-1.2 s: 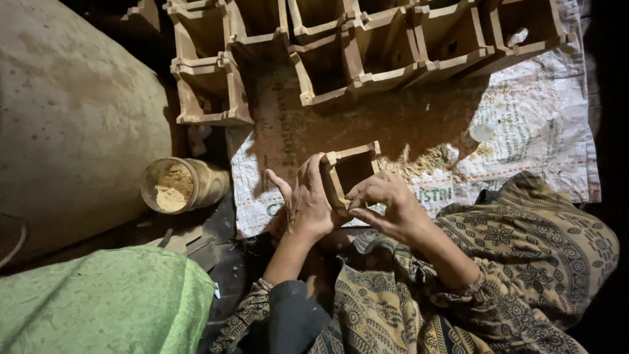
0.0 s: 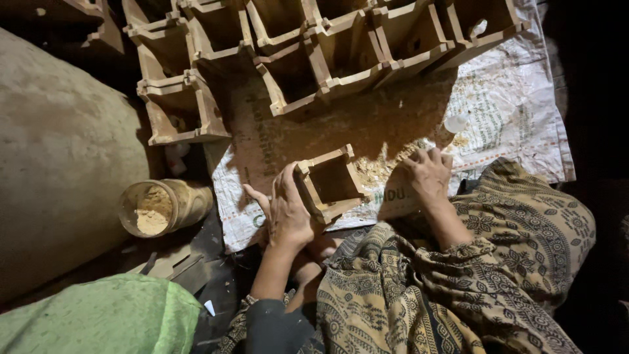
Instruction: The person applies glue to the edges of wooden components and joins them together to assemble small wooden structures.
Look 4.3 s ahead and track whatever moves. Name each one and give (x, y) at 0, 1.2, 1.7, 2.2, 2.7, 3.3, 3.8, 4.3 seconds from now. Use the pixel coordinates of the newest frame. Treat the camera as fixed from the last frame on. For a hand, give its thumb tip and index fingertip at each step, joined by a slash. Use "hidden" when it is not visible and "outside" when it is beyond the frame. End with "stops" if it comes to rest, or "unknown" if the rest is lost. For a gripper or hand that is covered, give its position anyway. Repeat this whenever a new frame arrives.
small white glue bottle: (455, 123) (455, 123) (455, 123) (457, 134) (368, 213) (367, 217) (358, 215) (371, 213)
right hand: (410, 164)/(408, 165) (330, 199)/(332, 194) (432, 142)/(444, 142) (446, 129)/(454, 136) (371, 226)/(373, 213) (365, 228)/(368, 216) (370, 217)/(367, 210) (383, 217)/(376, 203)

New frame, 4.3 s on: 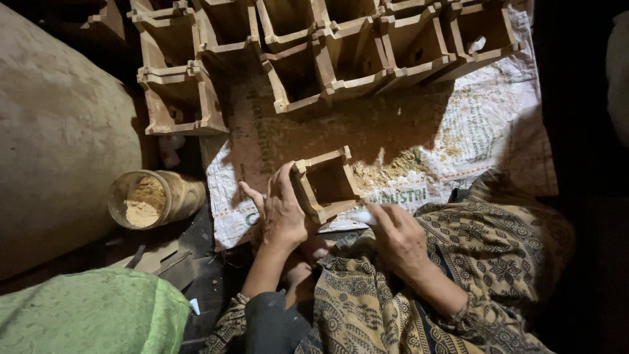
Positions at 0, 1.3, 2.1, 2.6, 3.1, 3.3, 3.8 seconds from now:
small white glue bottle: (365, 217) (353, 218) (382, 205) (379, 202) (386, 209) (386, 196) (392, 189)
left hand: (299, 217)/(290, 165) (309, 212)/(284, 165) (308, 213)/(282, 168) (302, 213)/(282, 164) (307, 209)/(279, 166) (314, 209)/(280, 167) (308, 211)/(281, 166)
right hand: (376, 222)/(370, 207) (354, 229)/(354, 217) (385, 211)/(385, 198) (379, 208)/(380, 195) (385, 221)/(390, 206) (388, 204)/(389, 190) (402, 185)/(391, 182)

